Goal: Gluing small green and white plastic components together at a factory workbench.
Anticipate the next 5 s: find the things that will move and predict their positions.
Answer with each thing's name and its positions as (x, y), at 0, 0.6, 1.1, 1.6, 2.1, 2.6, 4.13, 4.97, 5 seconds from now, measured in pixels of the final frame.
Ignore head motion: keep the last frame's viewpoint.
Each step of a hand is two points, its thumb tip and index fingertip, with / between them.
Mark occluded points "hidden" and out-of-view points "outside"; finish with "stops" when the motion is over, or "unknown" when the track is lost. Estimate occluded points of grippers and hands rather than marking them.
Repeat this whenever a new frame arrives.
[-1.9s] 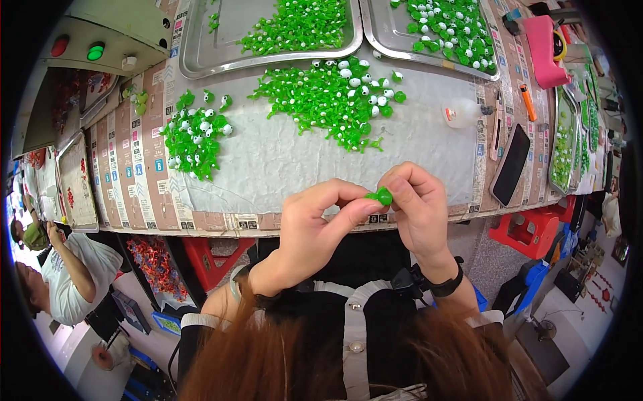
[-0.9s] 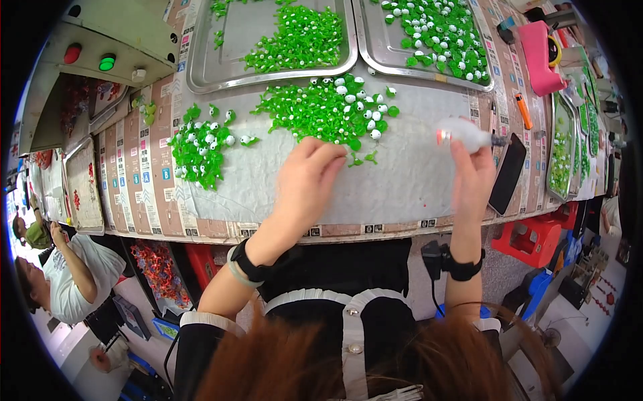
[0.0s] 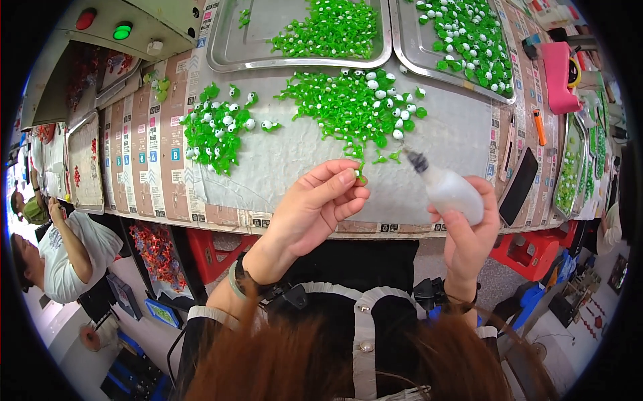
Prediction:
translucent glue bottle with needle tip: (451, 193) (451, 222) (457, 222) (453, 224) (498, 164) (485, 126) stops
small green plastic figure body: (360, 175) (366, 183) (365, 185) (366, 187) (350, 168) (314, 152) (376, 186) (384, 204) (385, 204)
round green and white plastic figure head: (405, 114) (405, 114) (405, 114) (405, 114) (405, 114) hidden (397, 190) (393, 203) (394, 203)
left hand: (342, 174)/(355, 167) (347, 182)/(361, 181) (351, 185)/(357, 176) (351, 186)/(356, 175) (337, 170)/(345, 160) (309, 149)/(317, 154) (366, 189)/(370, 178) (373, 210)/(374, 197) (374, 210)/(374, 198)
right hand: (446, 210)/(459, 181) (427, 253)/(473, 208) (447, 250)/(481, 210) (438, 250)/(474, 212) (494, 174)/(504, 159) (456, 147)/(477, 139) (405, 198)/(396, 174) (401, 209)/(401, 194) (401, 210)/(402, 195)

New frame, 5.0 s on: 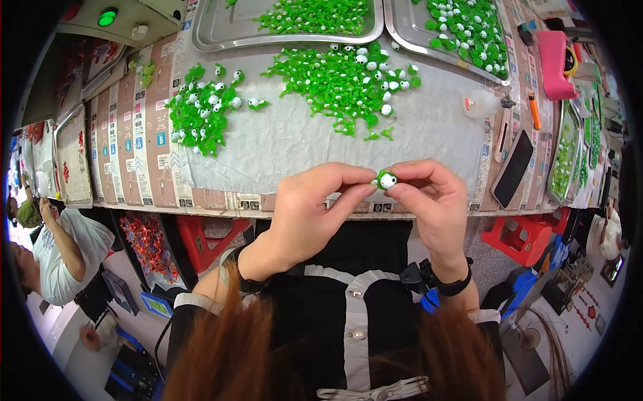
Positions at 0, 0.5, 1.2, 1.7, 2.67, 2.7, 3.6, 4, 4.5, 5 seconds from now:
small green plastic figure body: (378, 181) (385, 197) (380, 190) (380, 183) (326, 182) (326, 178) (321, 165) (341, 169) (372, 175) (382, 177)
round green and white plastic figure head: (388, 179) (392, 195) (394, 189) (392, 180) (344, 177) (343, 173) (336, 161) (332, 167) (383, 171) (395, 173)
left hand: (367, 188)/(367, 175) (375, 203)/(375, 193) (379, 196)/(388, 181) (380, 186)/(386, 179) (345, 187)/(347, 174) (346, 185)/(347, 172) (347, 175)/(349, 161) (346, 180)/(344, 169) (372, 183)/(375, 163) (377, 188)/(378, 177)
right hand: (395, 188)/(396, 173) (397, 202)/(397, 192) (403, 189)/(405, 185) (401, 179)/(398, 179) (373, 189)/(368, 180) (374, 186)/(368, 178) (378, 174)/(374, 170) (373, 179)/(369, 178) (394, 178)/(391, 165) (410, 175)/(400, 170)

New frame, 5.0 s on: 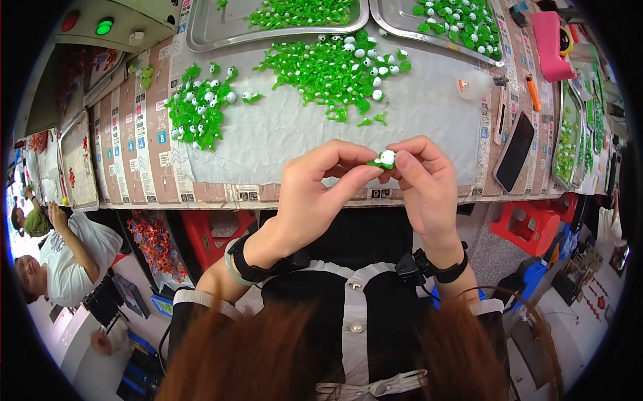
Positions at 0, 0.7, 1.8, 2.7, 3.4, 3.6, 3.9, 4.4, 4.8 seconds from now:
translucent glue bottle with needle tip: (474, 86) (474, 86) (456, 148) (417, 171) (419, 180) (414, 182) (423, 184) (418, 187) (418, 189)
small green plastic figure body: (377, 162) (224, 131) stops
round green and white plastic figure head: (388, 157) (228, 127) stops
small green plastic figure body: hidden hidden (313, 145) (328, 163) (334, 157) (333, 159) stops
left hand: (368, 171)/(369, 160) (328, 131)/(322, 122) (314, 148)/(328, 138) (313, 165)/(330, 150) (314, 159)/(329, 157) (313, 160)/(328, 158) (315, 161)/(327, 155) stops
right hand: (402, 156)/(392, 152) (469, 106)/(498, 96) (476, 154)/(456, 130) (431, 179)/(426, 149) (409, 213)/(452, 168) (406, 212)/(447, 168) (412, 211)/(451, 170) (418, 213)/(451, 175) (415, 213)/(450, 176)

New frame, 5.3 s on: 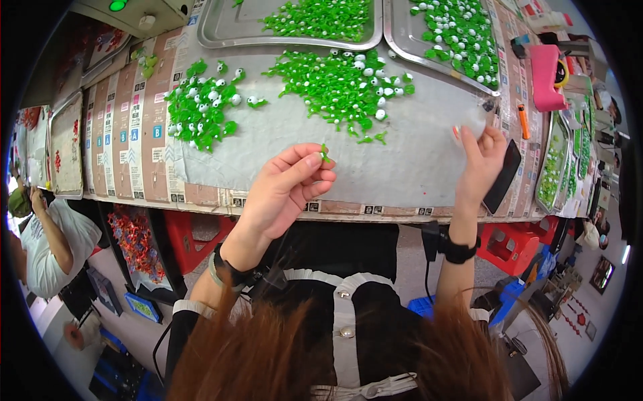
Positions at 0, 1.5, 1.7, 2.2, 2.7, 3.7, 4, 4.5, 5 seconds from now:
small green plastic figure body: (325, 154) (356, 180) (356, 184) (363, 191) (363, 188) (367, 185) (368, 179) (369, 194) (369, 211)
round green and white plastic figure head: (381, 114) (370, 179) (365, 183) (369, 190) (375, 184) (380, 181) (379, 177) (377, 187) (374, 195)
left hand: (309, 159)/(320, 152) (344, 187)/(348, 175) (344, 191)/(346, 178) (350, 197)/(352, 188) (358, 198)/(367, 176) (367, 192)/(371, 169) (364, 189)/(359, 150) (359, 190)/(357, 164) (360, 201)/(351, 181)
right hand: (470, 131)/(484, 128) (379, 184)/(373, 170) (376, 187)/(371, 176) (376, 193)/(371, 187) (388, 182)/(379, 179) (389, 186)/(386, 171) (391, 183)/(385, 167) (392, 188)/(382, 171) (385, 197)/(373, 184)

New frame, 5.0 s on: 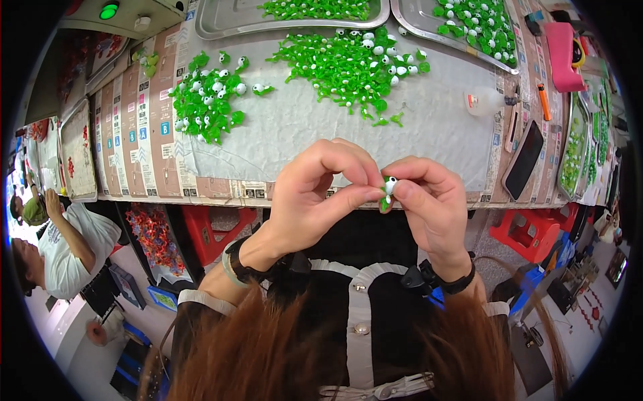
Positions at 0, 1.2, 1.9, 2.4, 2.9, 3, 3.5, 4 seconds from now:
small green plastic figure body: (386, 203) (387, 178) (387, 180) (384, 177) (386, 182) (384, 185) (384, 190) (386, 180)
round green and white plastic figure head: (390, 185) (397, 173) (398, 177) (395, 171) (397, 176) (394, 179) (395, 184) (396, 174)
left hand: (375, 192)/(365, 170) (380, 184)/(381, 166) (384, 186)/(385, 168) (381, 188)/(384, 165) (382, 188)/(384, 169) stops
right hand: (403, 187)/(390, 172) (408, 179)/(407, 159) (407, 184)/(408, 170) (406, 176)/(404, 164) (407, 179)/(404, 170) (405, 185)/(404, 174) (402, 192)/(402, 181) (409, 173)/(401, 166)

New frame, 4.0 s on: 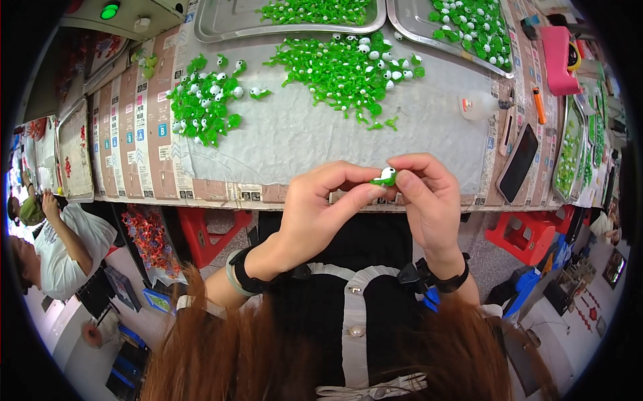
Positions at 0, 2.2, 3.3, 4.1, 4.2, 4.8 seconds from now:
translucent glue bottle with needle tip: (478, 105) (442, 167) (431, 200) (438, 203) (436, 203) (466, 185)
round green and white plastic figure head: (389, 175) (239, 103) stops
small green plastic figure body: (376, 125) (370, 164) (347, 163) stops
left hand: (373, 190)/(377, 176) (361, 155)/(367, 144) (329, 163)/(345, 164) (332, 169)/(341, 155) stops
right hand: (402, 175)/(394, 168) (450, 171)/(443, 139) (414, 229)/(458, 188) (428, 228)/(463, 193) (427, 228)/(463, 193) (465, 202)/(485, 171)

